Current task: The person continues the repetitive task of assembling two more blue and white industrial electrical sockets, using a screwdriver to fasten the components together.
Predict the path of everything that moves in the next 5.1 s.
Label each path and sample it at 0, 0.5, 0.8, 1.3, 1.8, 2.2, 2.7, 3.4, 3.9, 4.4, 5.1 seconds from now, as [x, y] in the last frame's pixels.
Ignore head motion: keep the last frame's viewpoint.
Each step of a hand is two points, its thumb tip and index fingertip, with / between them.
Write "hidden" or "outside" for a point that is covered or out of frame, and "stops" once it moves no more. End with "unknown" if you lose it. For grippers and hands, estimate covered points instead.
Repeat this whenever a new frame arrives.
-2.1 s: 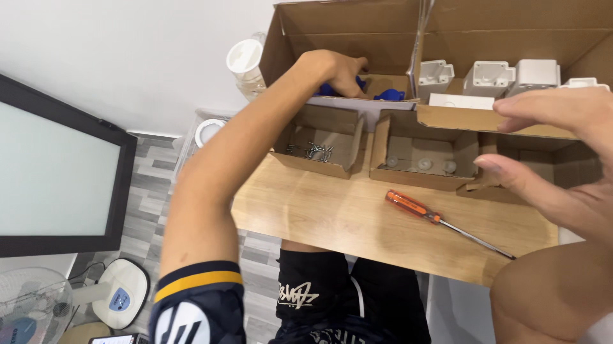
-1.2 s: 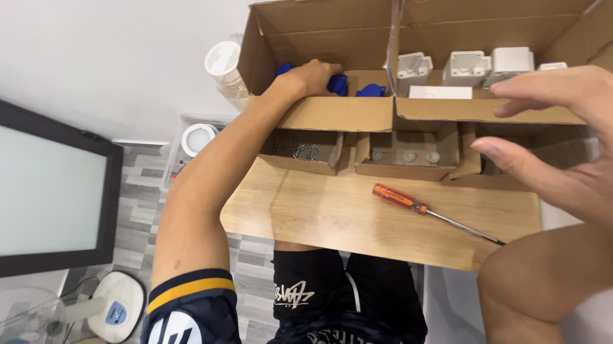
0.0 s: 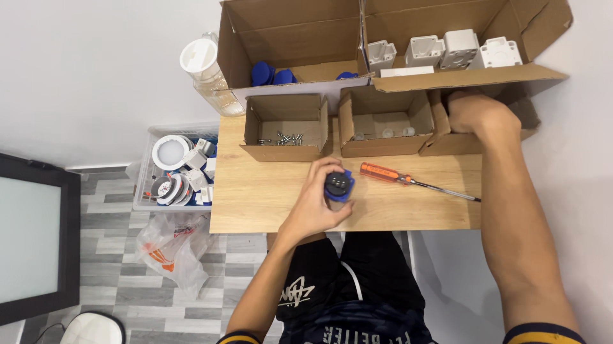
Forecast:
blue socket with black terminal core: [338, 185] [350, 189] stops
black square gasket: hidden hidden [471, 119] [440, 154] [365, 194] [355, 194] stops
left hand: [356, 211]/[345, 177] [358, 208]/[351, 181] [358, 212]/[351, 186] [361, 218]/[348, 190] [362, 221]/[348, 186] [362, 224]/[346, 177] [361, 223]/[348, 177] [363, 224]/[349, 178] [351, 212]/[347, 203] [349, 211]/[347, 211] [347, 216]/[344, 214]
right hand: [453, 126]/[454, 126] [473, 127]/[469, 127] [483, 113]/[484, 113] [455, 164]/[465, 156] [379, 202]/[381, 194] [367, 201]/[364, 198] [364, 201]/[360, 198] [366, 203]/[362, 201] [363, 210]/[361, 203] [366, 209]/[365, 210] [373, 206]/[366, 214]

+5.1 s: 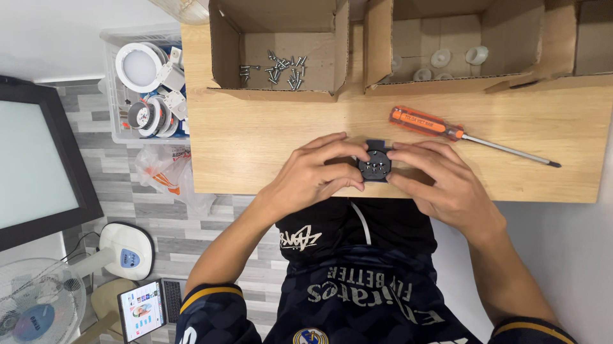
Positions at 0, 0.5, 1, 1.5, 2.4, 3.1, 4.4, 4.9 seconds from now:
blue socket with black terminal core: [375, 162] [375, 165] [385, 164] [387, 168] [383, 169] [370, 166] [362, 153] [356, 155]
black square gasket: [375, 161] [375, 164] [385, 166] [388, 170] [384, 171] [371, 165] [363, 154] [358, 155]
white socket housing: hidden hidden hidden hidden hidden hidden [454, 150] [412, 163]
left hand: [367, 189]/[363, 187] [371, 190]/[361, 184] [378, 182]/[381, 161] [376, 189]/[384, 171] [394, 202]/[396, 149] [386, 194]/[390, 147] [365, 184]/[367, 128] [354, 186]/[353, 126]
right hand: [404, 176]/[393, 185] [397, 183]/[391, 177] [401, 160]/[401, 158] [403, 165]/[403, 165] [402, 167]/[405, 164] outside [439, 187]/[491, 139] [403, 188]/[432, 152]

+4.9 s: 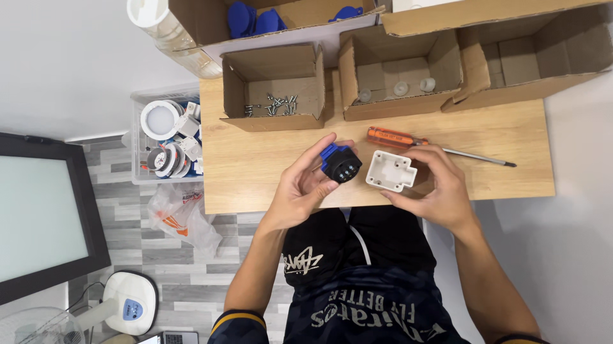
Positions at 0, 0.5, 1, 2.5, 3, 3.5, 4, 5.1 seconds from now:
blue socket with black terminal core: [340, 163] [380, 173] [383, 175] [385, 179] [383, 173] [383, 172] [380, 173] [370, 170]
white socket housing: [391, 172] [396, 176] [393, 179] [384, 185] [382, 180] [382, 178] [380, 180] [371, 174]
small white threaded plug: [364, 96] [364, 96] [364, 96] [364, 96] [369, 85] [375, 73] [439, 151] [411, 174]
left hand: [341, 190]/[335, 140] [386, 200]/[386, 166] [387, 199]/[394, 175] [392, 203]/[387, 183] [389, 201]/[386, 176] [389, 200]/[386, 174] [393, 199]/[386, 173] [384, 196]/[379, 167]
right hand: [386, 193]/[403, 159] [384, 195]/[396, 160] [381, 196]/[392, 160] [398, 105]/[392, 89] [382, 99]/[380, 105] [383, 85]/[386, 84] [425, 168]/[434, 150] [411, 187]/[415, 176]

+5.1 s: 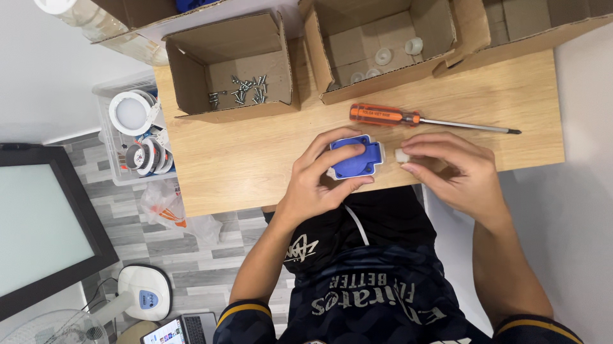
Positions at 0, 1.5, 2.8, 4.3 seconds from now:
blue socket with black terminal core: [354, 157] [360, 188] [351, 198] [339, 159]
white socket housing: [356, 161] [369, 165] [364, 174] [336, 167]
small white threaded plug: [402, 155] [387, 166] [386, 179] hidden
left hand: [373, 185]/[364, 153] [370, 202]/[375, 194] [367, 216]/[364, 202] [356, 183]/[348, 152]
right hand: [404, 170]/[408, 157] [400, 168]/[392, 157] [384, 206]/[387, 173] [391, 132]/[392, 113]

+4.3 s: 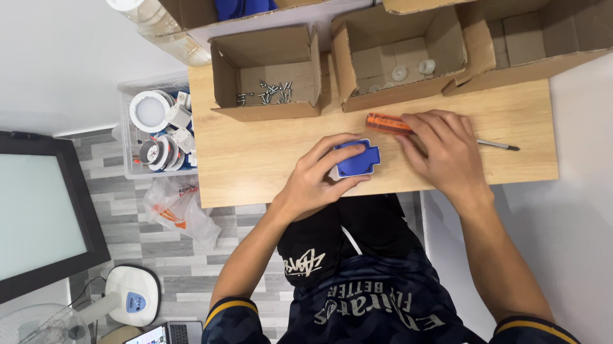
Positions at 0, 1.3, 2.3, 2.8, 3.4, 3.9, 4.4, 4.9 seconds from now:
orange-handled screwdriver: [421, 130] [377, 56] [351, 50] [439, 38] [510, 42] [486, 58] [419, 118] [394, 121]
small metal screw: hidden hidden [247, 85] [284, 63] [330, 51] [334, 100] [364, 171] [360, 173]
left hand: [370, 182]/[366, 152] [364, 182]/[356, 149] [361, 184]/[349, 145] [292, 88]/[270, 64] [333, 60]/[333, 51] [340, 106]/[341, 96] [376, 193]/[359, 136] [385, 182]/[370, 144]
right hand: [402, 142]/[404, 123] [408, 64]/[433, 11] [371, 51]/[444, 15] [485, 39]/[523, 10] [569, 53]/[583, 23] [559, 57]/outside [433, 112]/[521, 21] [402, 119]/[451, 34]

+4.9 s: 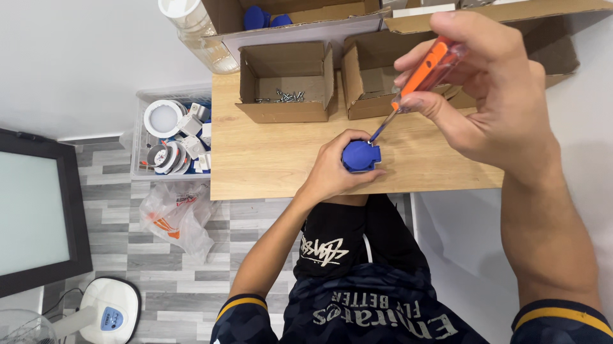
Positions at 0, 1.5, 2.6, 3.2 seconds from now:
orange-handled screwdriver: [398, 103] [389, 106] [388, 109] [382, 105]
right hand: [404, 103]/[442, 29] [395, 111]/[393, 37] [380, 119]/[392, 50] [361, 97]/[383, 47]

